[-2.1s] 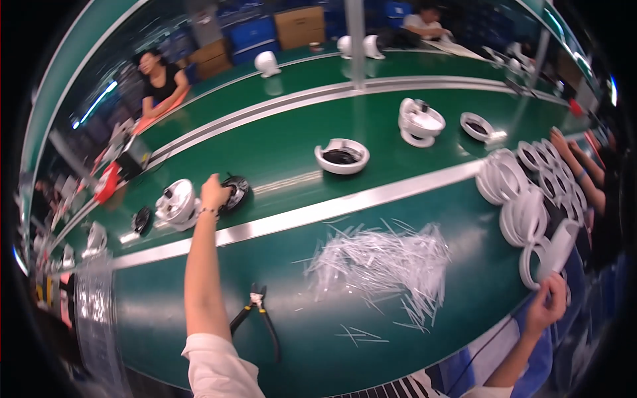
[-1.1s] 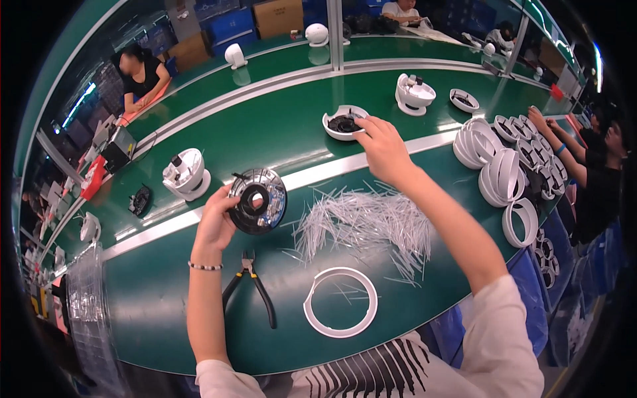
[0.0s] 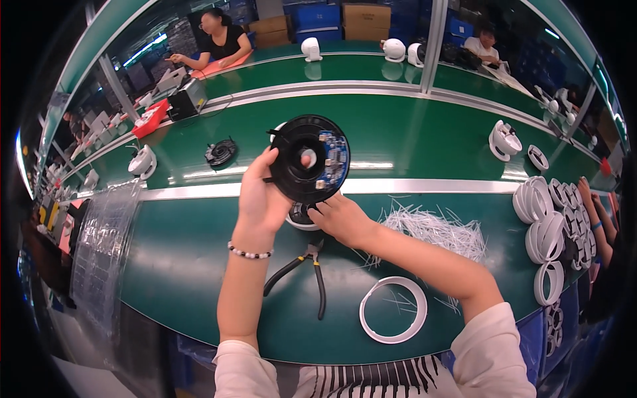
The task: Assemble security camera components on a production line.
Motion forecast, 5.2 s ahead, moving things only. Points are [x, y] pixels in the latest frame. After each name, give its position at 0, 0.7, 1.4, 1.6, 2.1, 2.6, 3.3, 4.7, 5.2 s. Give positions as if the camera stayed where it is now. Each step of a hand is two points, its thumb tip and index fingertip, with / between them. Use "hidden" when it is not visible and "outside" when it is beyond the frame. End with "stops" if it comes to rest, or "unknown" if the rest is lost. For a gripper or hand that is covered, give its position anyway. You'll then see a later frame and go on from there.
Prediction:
black disc with circuit board: [309, 158] [340, 160] [389, 220] [379, 232] [375, 237] [362, 225] [320, 145] [358, 145] [358, 145]
white plastic ring: [393, 309] [388, 312] [405, 223] [387, 236] [378, 239] [366, 226] [319, 147] [357, 145] [357, 145]
white ring housing with black disc inside: [304, 215] [250, 194] stops
black and yellow cutting pliers: [308, 266] [308, 266] [308, 266] [308, 266] [308, 266] [308, 266] [308, 266] [324, 246] [470, 164]
left hand: [274, 151]/[293, 139] [305, 153]/[322, 137] [352, 197]/[399, 203] [347, 191]/[390, 201] [331, 187]/[394, 205] [341, 196]/[376, 196] [299, 130]/[298, 135] [295, 276]/[279, 269] [457, 210]/[453, 191]
right hand: [322, 222]/[319, 215] [402, 343]/[381, 286] [375, 268]/[441, 199] [366, 284]/[424, 201] [377, 283]/[407, 195] [359, 275]/[400, 191] [353, 356]/[364, 314] [364, 334]/[398, 253] [470, 177]/[472, 150]

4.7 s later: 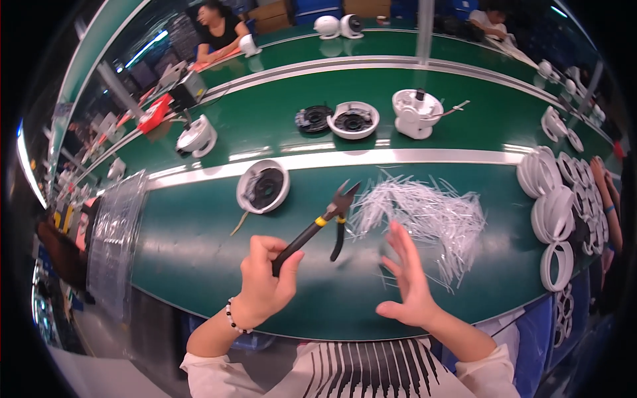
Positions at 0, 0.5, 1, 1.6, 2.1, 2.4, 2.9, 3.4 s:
black and yellow cutting pliers: [326, 222] [477, 128] [471, 69] [476, 75] [473, 103] [491, 79] [492, 115] [528, 101]
left hand: [298, 253]/[281, 247] [457, 182]/[452, 162] [446, 103]/[447, 97] [460, 102]/[456, 99] [463, 105]/[456, 100] [468, 106]/[464, 100] [491, 105]/[489, 102] [474, 101]/[467, 106]
right hand: [367, 309]/[400, 227] [471, 148]/[472, 120] [466, 97]/[465, 95] [474, 102]/[474, 100] [485, 102]/[485, 100] [487, 104]/[486, 101] [508, 121]/[507, 117] [544, 113]/[534, 93]

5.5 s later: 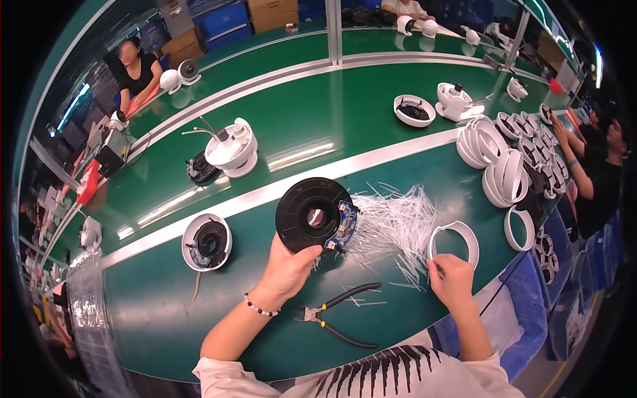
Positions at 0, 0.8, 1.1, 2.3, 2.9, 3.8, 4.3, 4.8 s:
black and yellow cutting pliers: [324, 314] [324, 314] [324, 314] [324, 314] [324, 314] [324, 314] [259, 333] [338, 69]
black disc with circuit board: [317, 216] [351, 252] [321, 265] [284, 269] [187, 179] [191, 171] stops
white plastic ring: [453, 249] [371, 251] [336, 264] [290, 267] [193, 175] stops
left hand: [323, 249]/[311, 207] [346, 307]/[356, 238] [288, 231]/[329, 234] [242, 261]/[281, 243] [154, 178]/[174, 172] [142, 164]/[139, 160] [248, 101]/[247, 91] [300, 121]/[288, 116]
right hand: [432, 264]/[437, 263] [358, 286]/[403, 213] [318, 314]/[358, 222] [261, 310]/[293, 235] unknown

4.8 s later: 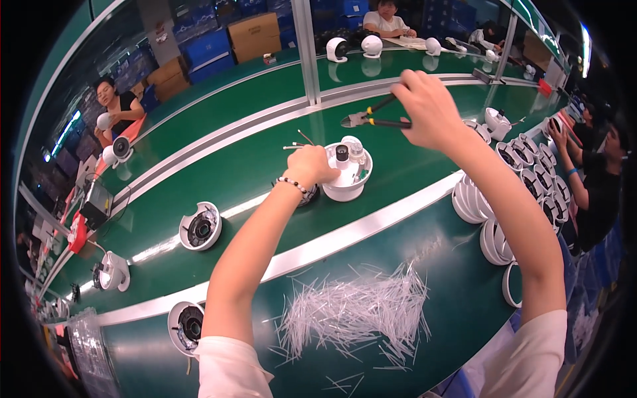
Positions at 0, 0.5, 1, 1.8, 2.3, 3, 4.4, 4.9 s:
black and yellow cutting pliers: [372, 116] [369, 98] [372, 111] [379, 134] [411, 99] [416, 190] [182, 205] [199, 156]
black disc with circuit board: [305, 193] [305, 193] [305, 193] [305, 193] [362, 166] [240, 287] [151, 371] [151, 371]
left hand: [334, 173]/[318, 167] [326, 152]/[324, 146] [347, 145]/[338, 146] [364, 131]/[359, 130] [369, 169]/[364, 150] [244, 328]/[233, 309] [161, 219]/[161, 219] [136, 209]/[137, 209]
right hand: [410, 114]/[404, 95] [401, 103]/[395, 81] [404, 111]/[397, 93] [405, 132]/[395, 114] [438, 104]/[438, 90] [450, 206]/[442, 170] [192, 202]/[181, 185] [215, 163]/[209, 141]

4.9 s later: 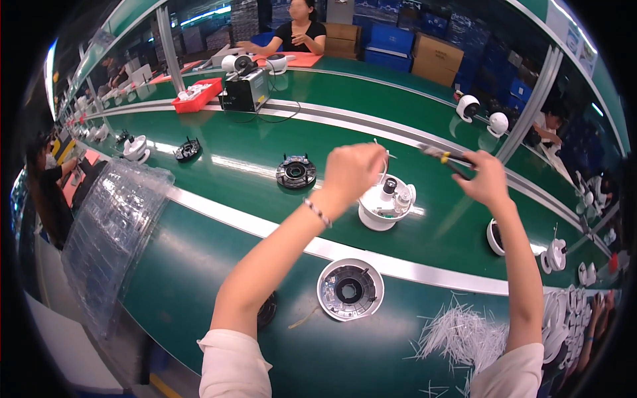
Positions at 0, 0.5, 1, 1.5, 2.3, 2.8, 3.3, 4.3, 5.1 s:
black and yellow cutting pliers: [447, 159] [503, 348] [445, 377] [387, 393] stops
black disc with circuit board: [296, 172] [296, 172] [296, 172] [296, 172] [296, 172] [296, 172] [370, 193] [466, 269] [472, 295]
white plastic ring: [530, 381] [530, 381] [530, 381] [530, 381] [530, 381] [530, 381] [530, 381] [529, 379] [512, 369]
left hand: [384, 158]/[383, 159] [426, 343]/[459, 332] unknown
right hand: [459, 178]/[465, 157] [483, 367]/[479, 344] outside outside/[396, 387] outside/[399, 384] outside outside/[522, 396] [517, 386]/[520, 385] [494, 381]/[527, 361]

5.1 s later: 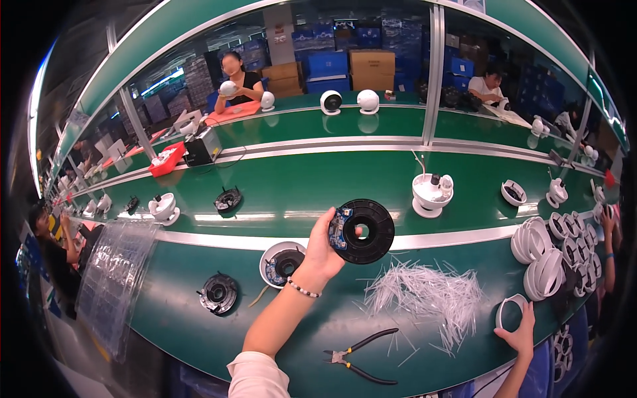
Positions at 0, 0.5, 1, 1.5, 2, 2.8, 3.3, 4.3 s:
black disc with circuit board: [361, 231] [376, 223] [380, 246] [399, 222] [399, 252] [407, 247] [403, 241] [376, 241]
white plastic ring: [513, 315] [533, 275] [400, 247] [413, 234] [393, 255] [390, 253] [390, 253] [369, 247]
left hand: [333, 212]/[352, 211] [332, 224]/[355, 208] [357, 227]/[379, 224] [380, 253]/[381, 221] [359, 235]/[388, 239] [357, 239]/[385, 238] [356, 235]/[383, 234] [345, 224]/[373, 216]
right hand: [498, 334]/[528, 302] [508, 295]/[547, 264] [389, 270]/[424, 224] [401, 260]/[435, 217] [381, 292]/[410, 227] [377, 291]/[408, 228] [378, 288]/[410, 224] [353, 288]/[393, 217]

